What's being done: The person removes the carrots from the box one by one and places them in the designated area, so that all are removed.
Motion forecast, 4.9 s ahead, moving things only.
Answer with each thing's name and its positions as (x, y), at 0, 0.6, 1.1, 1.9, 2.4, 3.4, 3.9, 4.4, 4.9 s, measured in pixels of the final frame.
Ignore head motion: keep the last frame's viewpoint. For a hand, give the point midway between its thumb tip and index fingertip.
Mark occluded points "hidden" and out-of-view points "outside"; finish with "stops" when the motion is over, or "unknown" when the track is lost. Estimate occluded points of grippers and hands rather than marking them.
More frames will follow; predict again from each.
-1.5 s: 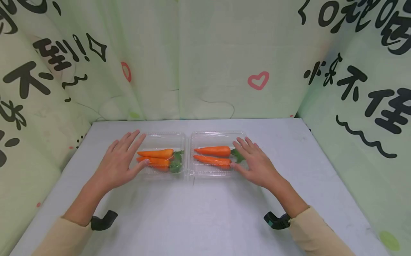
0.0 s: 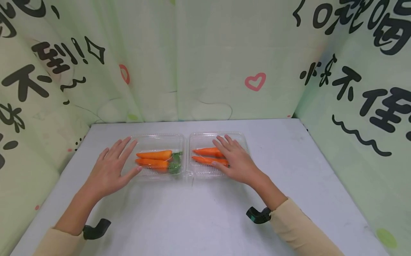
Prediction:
right hand: (218, 152) (214, 152) (211, 153) (205, 154) (202, 154) (197, 156) unknown

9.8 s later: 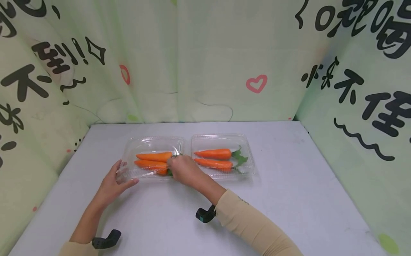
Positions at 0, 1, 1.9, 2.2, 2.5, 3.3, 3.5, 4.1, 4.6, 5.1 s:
clear plastic clamshell box: (155, 159) (154, 159) (154, 155) (152, 155) (148, 156) stops
right hand: (177, 168) (175, 166) (173, 166) (172, 167) (170, 167) (178, 159) (179, 161) (171, 160) (179, 158) (178, 158)

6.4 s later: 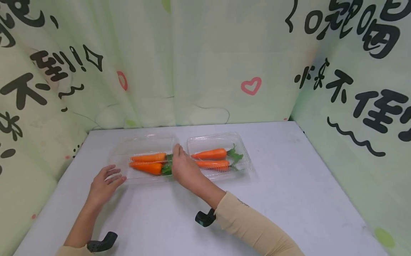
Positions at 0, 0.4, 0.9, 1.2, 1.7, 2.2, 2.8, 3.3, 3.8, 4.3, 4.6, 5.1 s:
clear plastic clamshell box: (145, 157) (146, 156) (146, 156) (148, 155) (150, 150) stops
right hand: (181, 154) (181, 153) (177, 156) (176, 160) (171, 164) (167, 167) (166, 168) (164, 168) (163, 168) (160, 166) stops

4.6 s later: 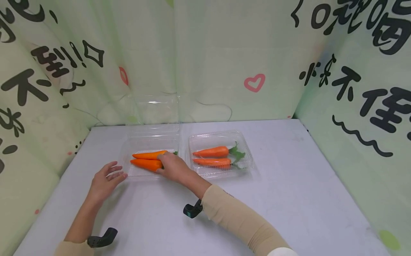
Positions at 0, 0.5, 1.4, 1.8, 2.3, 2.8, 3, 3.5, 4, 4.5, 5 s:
right hand: (159, 163) (160, 163) (158, 163) (158, 164) (156, 162) (159, 163) (161, 161) (161, 160) (162, 159) (164, 158) (166, 156)

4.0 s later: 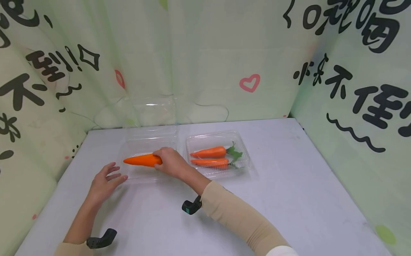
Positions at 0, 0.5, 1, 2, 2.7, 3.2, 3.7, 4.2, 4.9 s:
orange carrot with green leaves: (145, 161) (147, 161) (147, 159) (149, 157) (147, 159) (149, 159) (156, 158) (159, 157) (163, 156)
right hand: (160, 161) (162, 159) (164, 157) (165, 154) (165, 158) (167, 158) (173, 157) (177, 156) (181, 154)

